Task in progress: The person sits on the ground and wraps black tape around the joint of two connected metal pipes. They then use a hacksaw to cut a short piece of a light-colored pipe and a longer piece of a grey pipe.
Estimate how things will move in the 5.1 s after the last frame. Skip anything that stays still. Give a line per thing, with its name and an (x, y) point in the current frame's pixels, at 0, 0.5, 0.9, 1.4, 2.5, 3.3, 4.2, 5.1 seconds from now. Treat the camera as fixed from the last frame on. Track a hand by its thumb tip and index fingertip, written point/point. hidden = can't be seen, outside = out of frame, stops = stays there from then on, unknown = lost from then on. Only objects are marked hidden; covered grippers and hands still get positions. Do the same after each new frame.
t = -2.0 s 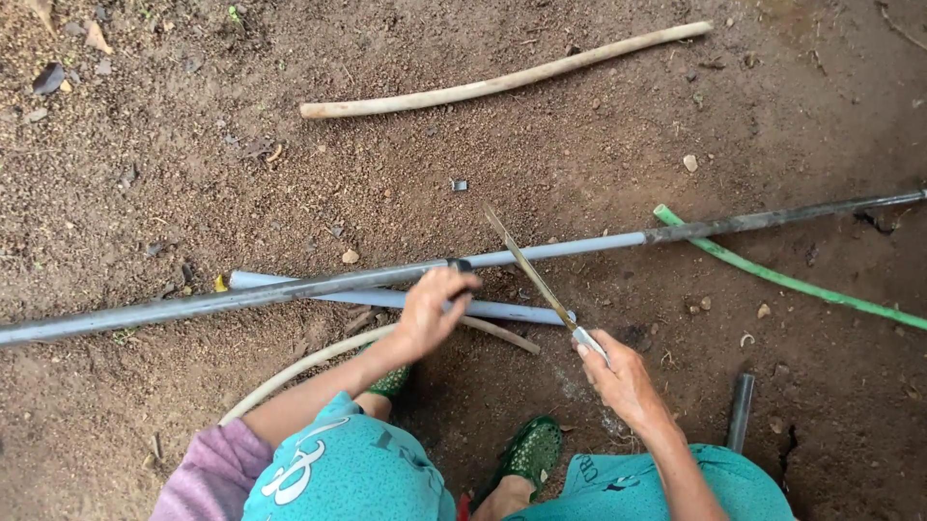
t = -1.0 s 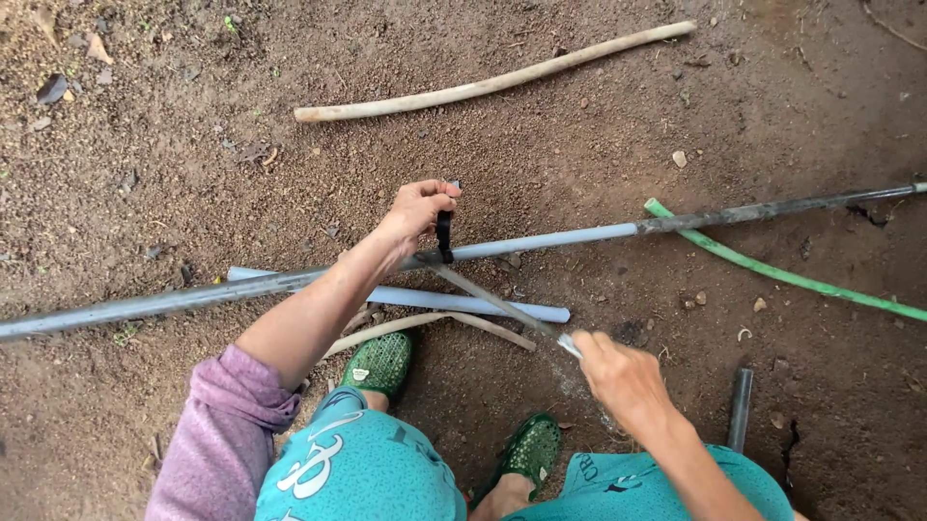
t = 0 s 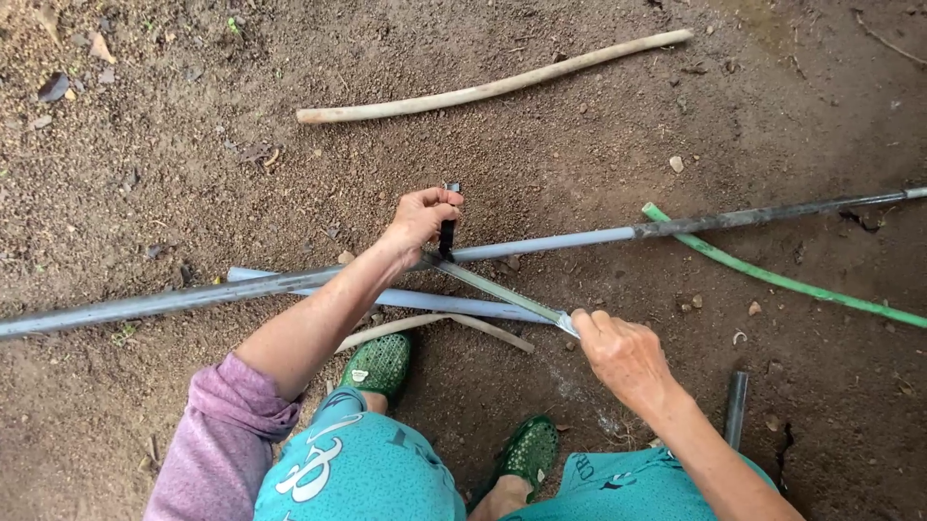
black tape roll: (448, 226) (448, 225) (443, 226) (448, 288) (441, 299) (441, 305) (445, 314) (443, 316)
hacksaw blade with white handle: (504, 292) (504, 276) (540, 326) (525, 255) (463, 260) (426, 268) (420, 274) (415, 286)
left hand: (458, 213)/(463, 200) (459, 212)/(463, 198) (452, 221)/(446, 196) (453, 315)/(467, 300) (444, 319)/(436, 314) (448, 312)/(434, 297) (452, 307)/(446, 313) (446, 312)/(442, 305)
right hand: (588, 321)/(583, 323) (581, 304)/(574, 303) (629, 376)/(620, 370) (602, 318)/(589, 305) (523, 290)/(528, 304) (488, 297)/(500, 303) (487, 292)/(501, 300) (480, 302)/(493, 307)

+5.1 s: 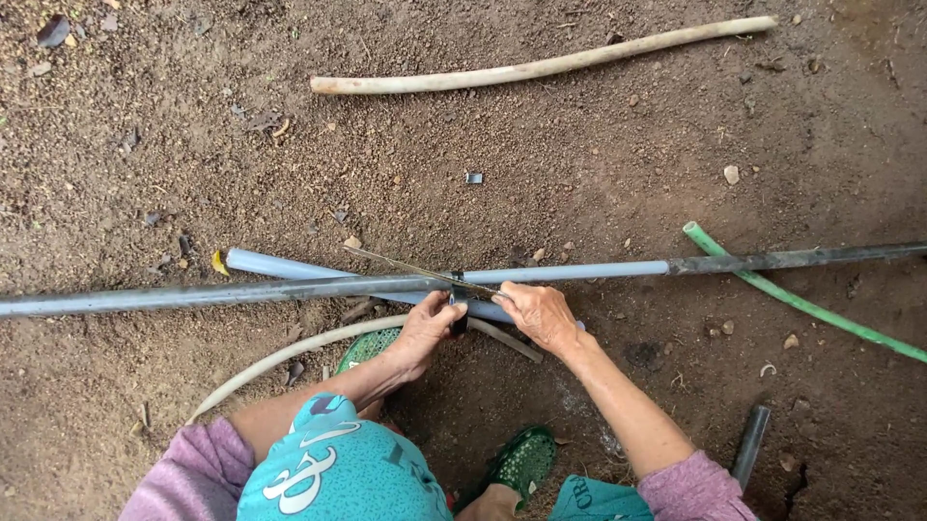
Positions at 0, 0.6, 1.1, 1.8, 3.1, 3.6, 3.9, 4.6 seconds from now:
black tape roll: (458, 310) (455, 304) (460, 309) (463, 303) (453, 267) (451, 272) (458, 264) (471, 308)
hacksaw blade with white handle: (432, 274) (429, 271) (428, 268) (450, 233) (408, 218) (410, 225) (431, 187) (612, 278)
left hand: (462, 307)/(458, 296) (468, 309)/(458, 291) (455, 284)/(466, 301) (474, 304)/(466, 294) (462, 270)/(460, 256) (455, 270)/(461, 263) (465, 271)/(471, 253) (476, 335)/(476, 286)
right hand: (499, 298)/(512, 305) (498, 295)/(511, 303) (496, 298)/(507, 305) (505, 282)/(517, 301) (488, 255)/(502, 266) (492, 259)/(508, 270) (500, 253)/(507, 264) (588, 332)/(591, 332)

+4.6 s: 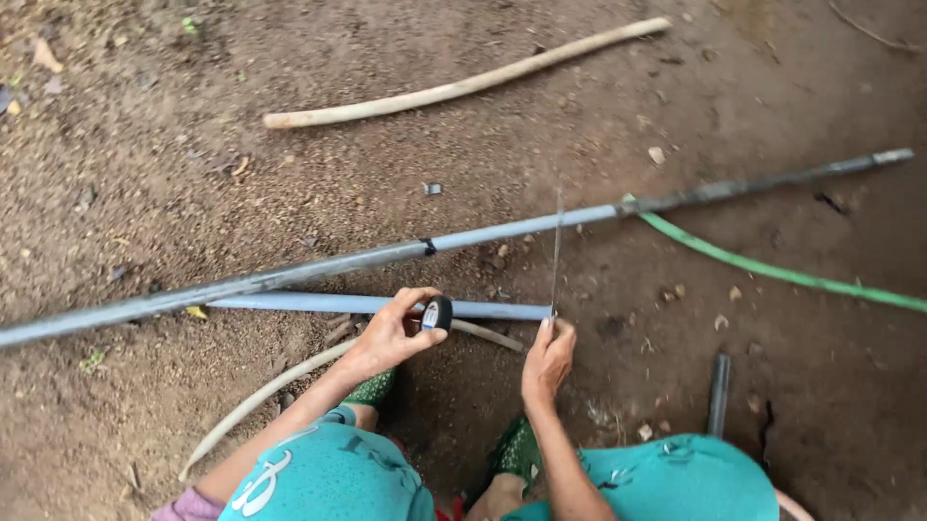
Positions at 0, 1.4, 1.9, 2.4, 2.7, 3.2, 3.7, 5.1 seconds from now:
black tape roll: (436, 314) (489, 345) (497, 343) (511, 334) (510, 329) (498, 335) (493, 325) hidden
hacksaw blade with white handle: (556, 263) (509, 296) stops
long joined grey pipe: (423, 247) (428, 236) (423, 234) (418, 200) (422, 139) (402, 116) (391, 132) (382, 117)
kinked beige hose: (326, 356) (326, 356) (326, 356) (326, 356) (326, 356) (326, 356) (326, 356) (462, 305)
left hand: (445, 338)/(438, 294) (423, 245)/(430, 232) (395, 242)/(403, 218) (384, 206)/(379, 197) (386, 149)/(377, 137) (366, 118)/(363, 115) (333, 148)/(339, 146) (429, 314)/(427, 308)
right hand: (550, 323)/(553, 323) (503, 317)/(483, 324) (510, 314)/(491, 320) (520, 309)/(494, 303) (527, 305)/(500, 301) (526, 312)/(499, 310) (527, 297)/(498, 296) (628, 463)/(612, 455)

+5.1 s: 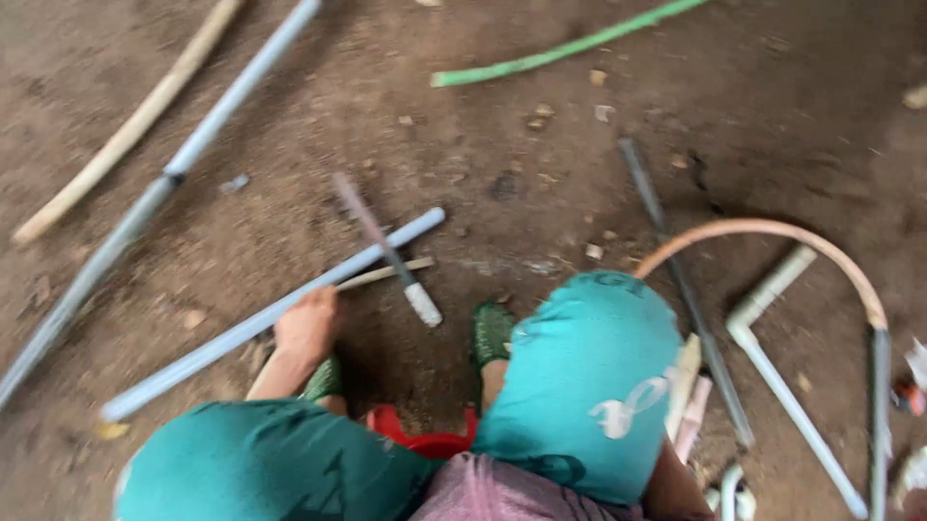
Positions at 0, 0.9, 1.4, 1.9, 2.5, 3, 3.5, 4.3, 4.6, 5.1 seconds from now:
black tape roll: hidden (702, 338) (708, 307) (738, 326) hidden hidden hidden hidden hidden hidden
hacksaw blade with white handle: (388, 252) (388, 252) (388, 252) (388, 252) (344, 199) (320, 214) (407, 145) outside outside outside
kinked beige hose: (352, 282) hidden hidden (133, 248) (104, 351) outside (7, 512) outside outside (114, 436)
right hand: (591, 301)/(580, 302) (683, 337)/(694, 338) (687, 308)/(698, 309) (584, 262)/(590, 250) (443, 197)/(442, 176) (465, 183)/(469, 171) (541, 100)/(538, 101) (342, 261)/(328, 245) (329, 295)/(319, 286) (340, 295)/(333, 300)

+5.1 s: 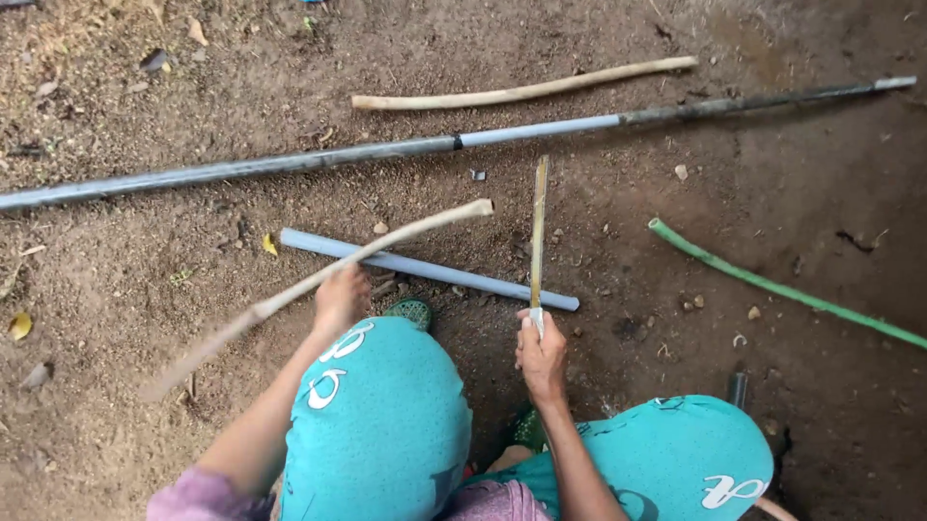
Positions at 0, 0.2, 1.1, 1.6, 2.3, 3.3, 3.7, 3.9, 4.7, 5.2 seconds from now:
hacksaw blade with white handle: (537, 246) (525, 249) (508, 240) (502, 246) (503, 249) (511, 248) (519, 230) (512, 237) (509, 234) (499, 247)
kinked beige hose: (322, 275) (325, 257) (474, 244) (364, 303) (477, 245) (369, 296) (361, 298) (361, 293) (365, 299) (468, 236)
left hand: (353, 262)/(354, 268) (410, 239)/(389, 219) (465, 247)/(454, 253) (472, 266)/(456, 269) (468, 256)/(452, 259) (467, 253)/(451, 253) (470, 262)/(460, 261) (468, 248)/(453, 248) (466, 266)/(456, 264) (460, 244)/(445, 251)
right hand: (530, 322)/(518, 320) (517, 323)/(507, 323) (505, 318)/(502, 314) (503, 321)/(500, 325) (505, 325)/(503, 328) (507, 327)/(501, 333) (512, 299)/(502, 304) (509, 315)/(501, 324) (507, 304)/(500, 311) (508, 323)/(498, 327)

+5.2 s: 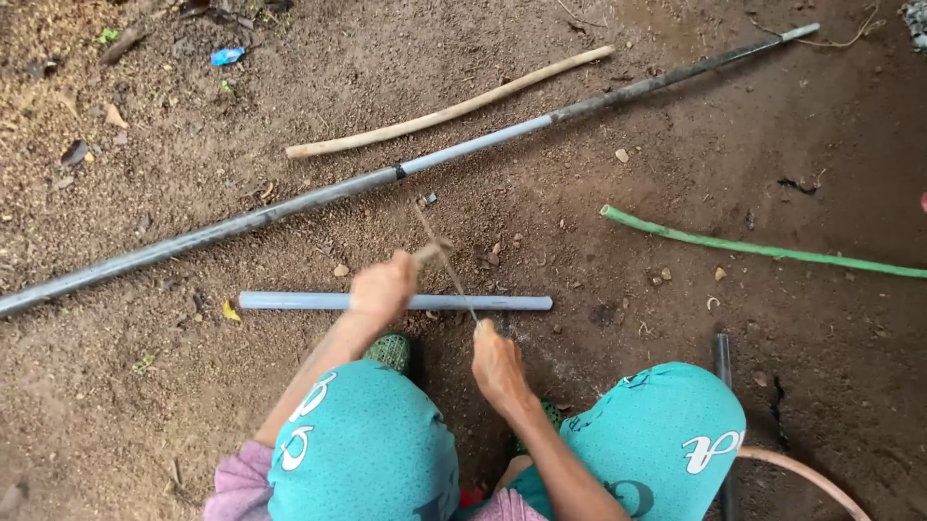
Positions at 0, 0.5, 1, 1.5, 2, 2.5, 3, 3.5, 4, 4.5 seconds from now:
hacksaw blade with white handle: (448, 266) (450, 235) (448, 263) (443, 242) (444, 269) (453, 262) (446, 263) (452, 276) (454, 273) (442, 271)
kinked beige hose: (424, 255) (332, 336) (327, 332) (324, 334) (317, 337) (326, 338) (314, 346) (323, 333) (315, 345) (316, 339)
right hand: (483, 331)/(475, 336) (475, 302)/(468, 310) (480, 334)/(478, 341) (473, 308)/(468, 318) (481, 336)/(474, 345) (475, 316)/(469, 319) (480, 323)/(473, 328) (482, 329)/(475, 337) stops

